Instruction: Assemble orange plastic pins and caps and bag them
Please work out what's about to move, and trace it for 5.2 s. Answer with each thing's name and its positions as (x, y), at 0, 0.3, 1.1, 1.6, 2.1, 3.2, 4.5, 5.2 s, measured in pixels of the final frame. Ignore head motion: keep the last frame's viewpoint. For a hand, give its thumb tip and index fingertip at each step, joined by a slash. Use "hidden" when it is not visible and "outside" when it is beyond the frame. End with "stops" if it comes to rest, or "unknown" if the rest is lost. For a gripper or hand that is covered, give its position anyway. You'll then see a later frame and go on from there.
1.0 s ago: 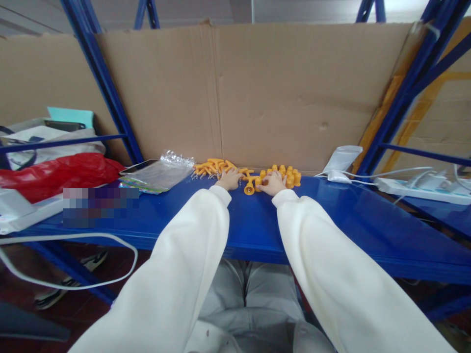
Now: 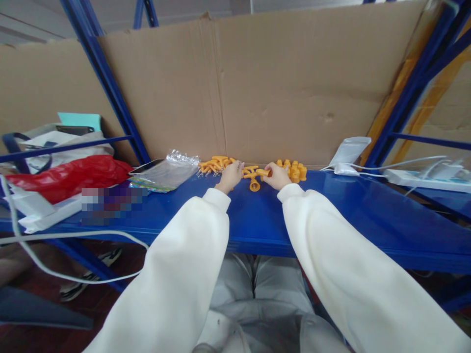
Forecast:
orange bell-shaped plastic cap: (263, 173) (261, 172) (258, 166) (263, 164) (266, 163) (265, 167) (260, 167) (260, 167)
orange T-handle corkscrew pin: (237, 164) (238, 173) (232, 174) (241, 171) (240, 170) stops
left hand: (242, 164)/(243, 170) (243, 176)/(242, 179) (248, 173)/(251, 174) (245, 175)/(243, 169) (245, 179)/(243, 164) (233, 172)/(233, 163) (237, 170)/(238, 162) (238, 171)/(238, 164)
right hand: (264, 177)/(262, 172) (261, 177)/(259, 170) (251, 171)/(259, 165) (255, 169)/(263, 162) (260, 168)/(268, 161) (263, 172)/(259, 165) (258, 157)/(265, 170) (258, 162)/(265, 163)

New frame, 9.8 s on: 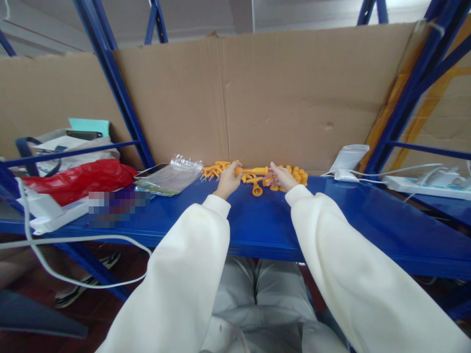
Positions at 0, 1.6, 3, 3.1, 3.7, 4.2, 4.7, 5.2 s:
orange bell-shaped plastic cap: (262, 172) (258, 186) (256, 191) stops
orange T-handle corkscrew pin: (241, 171) (261, 175) hidden hidden (260, 179) stops
orange T-handle corkscrew pin: hidden hidden hidden (254, 153) (248, 144) (252, 175) (254, 174) (256, 175)
left hand: (240, 174)/(242, 167) (257, 175)/(258, 173) unknown
right hand: (266, 162)/(265, 171) (271, 181)/(267, 175) (271, 185)/(264, 184) (271, 185)/(264, 184) (268, 185)/(260, 179) (267, 183)/(261, 180) (264, 181)/(263, 179) (265, 182)/(259, 173)

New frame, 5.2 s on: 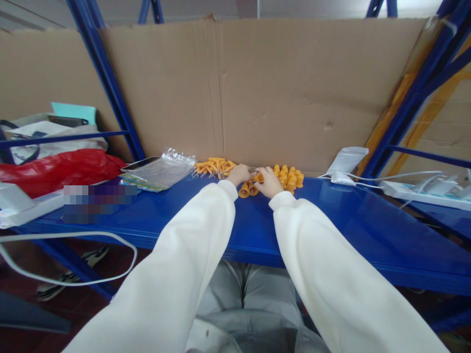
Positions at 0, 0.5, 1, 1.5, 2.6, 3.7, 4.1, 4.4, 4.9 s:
orange T-handle corkscrew pin: (249, 174) (249, 175) (245, 161) (230, 152) (225, 177) (230, 175) stops
left hand: (254, 174)/(249, 173) (249, 176)/(248, 175) (243, 166)/(243, 166) (231, 158)/(230, 153) (224, 181)/(228, 178) (232, 178)/(234, 174) (232, 179)/(233, 174) (233, 176)/(233, 171) (233, 175)/(233, 170)
right hand: (257, 182)/(252, 172) (258, 181)/(255, 175) (259, 180)/(255, 173) (260, 178)/(257, 171) (259, 180)/(252, 175) (254, 179)/(251, 167) (252, 177)/(251, 167) (250, 172)/(253, 168) (251, 171)/(255, 176)

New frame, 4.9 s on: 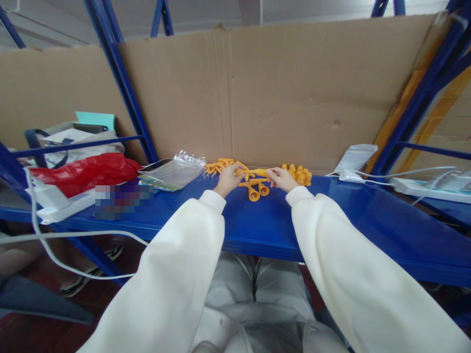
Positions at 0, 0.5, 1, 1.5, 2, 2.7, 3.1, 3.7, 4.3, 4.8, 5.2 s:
left hand: (244, 174)/(244, 169) (243, 174)/(244, 169) (244, 174)/(247, 169) (244, 174)/(246, 169) (244, 172)/(246, 168) (245, 173)/(245, 169) (252, 178)/(251, 173) (254, 177)/(252, 173) (252, 176)/(251, 172) (251, 177)/(250, 172) (248, 174)/(247, 170)
right hand: (261, 170)/(265, 175) (262, 161)/(267, 173) (266, 158)/(268, 175) (262, 162)/(268, 175) (262, 161)/(270, 174) (260, 166)/(267, 174) (271, 164)/(269, 171) (272, 162)/(272, 171) (268, 162)/(271, 171) (262, 167)/(266, 172) (267, 171)/(262, 166)

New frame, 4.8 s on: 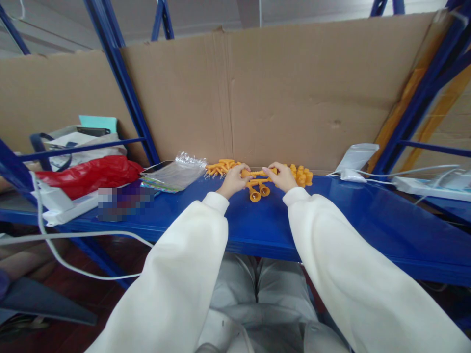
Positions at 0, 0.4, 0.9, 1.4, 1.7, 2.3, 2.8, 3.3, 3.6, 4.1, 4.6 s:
orange bell-shaped plastic cap: (265, 174) (264, 170) (264, 170) (265, 175) (264, 171) (263, 173) (263, 172) (263, 175) (262, 172) (264, 177) (255, 182)
left hand: (251, 177)/(250, 173) (248, 174)/(247, 170) (249, 175)/(248, 171) (245, 175)/(248, 171) (247, 175)/(247, 171) (247, 176)/(247, 171) (245, 174)/(247, 171) (244, 174)/(247, 170) (243, 173)/(245, 169) (253, 179)/(254, 176) (254, 190)/(252, 187)
right hand: (262, 167)/(266, 173) (267, 172)/(262, 166) (267, 172)/(263, 170) (263, 176)/(262, 173) (264, 173)/(260, 169) (263, 175)/(260, 170) (263, 175)/(260, 170) (260, 177)/(259, 171) (262, 176)/(260, 164) (259, 176)/(261, 172) (258, 181)/(254, 178)

